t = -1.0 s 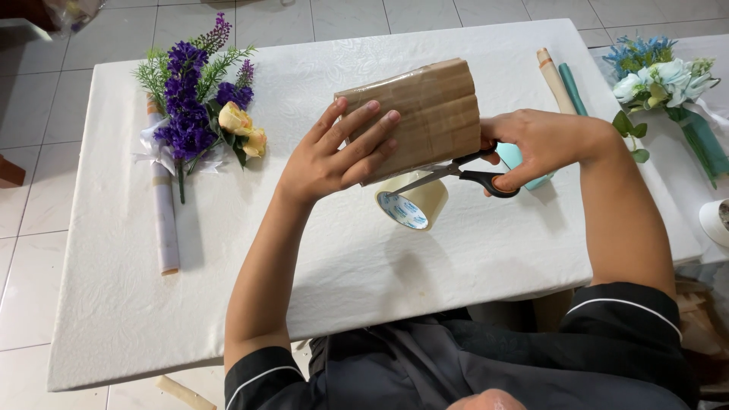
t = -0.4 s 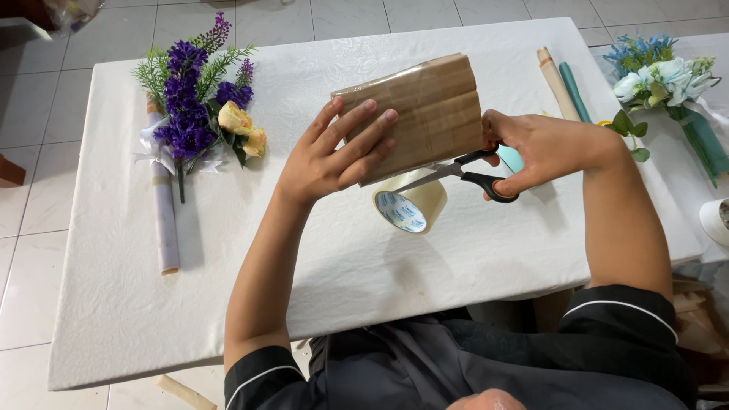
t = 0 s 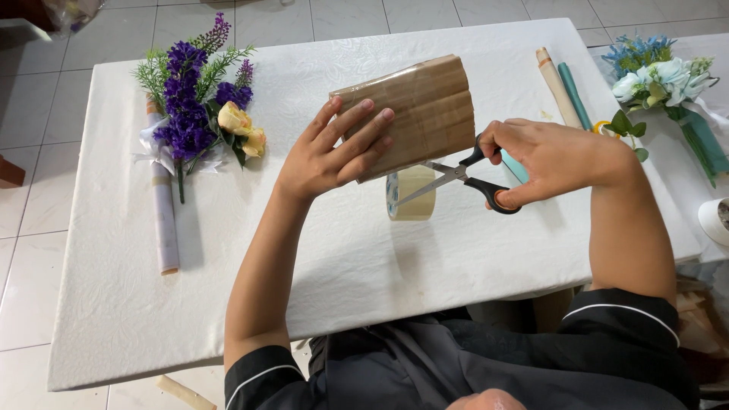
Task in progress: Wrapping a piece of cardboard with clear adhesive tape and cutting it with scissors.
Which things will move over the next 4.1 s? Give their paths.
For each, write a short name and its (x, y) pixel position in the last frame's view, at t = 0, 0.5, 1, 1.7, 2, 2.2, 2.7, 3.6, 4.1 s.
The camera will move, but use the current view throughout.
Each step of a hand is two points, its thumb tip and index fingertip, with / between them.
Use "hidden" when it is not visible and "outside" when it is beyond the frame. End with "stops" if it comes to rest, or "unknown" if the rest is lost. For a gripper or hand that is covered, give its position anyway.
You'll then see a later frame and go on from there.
folded brown cardboard: (406, 116) (406, 118) (400, 109) (393, 128) (393, 129) (393, 130) (375, 150) (376, 173) (373, 176)
black and orange scissors: (458, 173) (460, 169) (448, 175) (436, 189) stops
wide roll of clear tape: (411, 194) (414, 201) (337, 237) (337, 237) (337, 237) (336, 243) (449, 160) (468, 111) (455, 110)
left hand: (384, 137)/(388, 139) (378, 139)/(387, 142) (360, 132)/(375, 130) (382, 152)/(367, 117) (384, 153)/(368, 120) (386, 155)/(366, 121) (365, 125)/(332, 118) (380, 178)/(355, 135) (350, 118)/(357, 141)
right hand: (496, 203)/(498, 162) (496, 204)/(503, 164) (483, 207)/(487, 165) (461, 205)/(458, 202) (362, 257)/(345, 218) (349, 219)/(338, 207) (475, 147)/(471, 141) (489, 106)/(490, 94) (488, 107)/(481, 80)

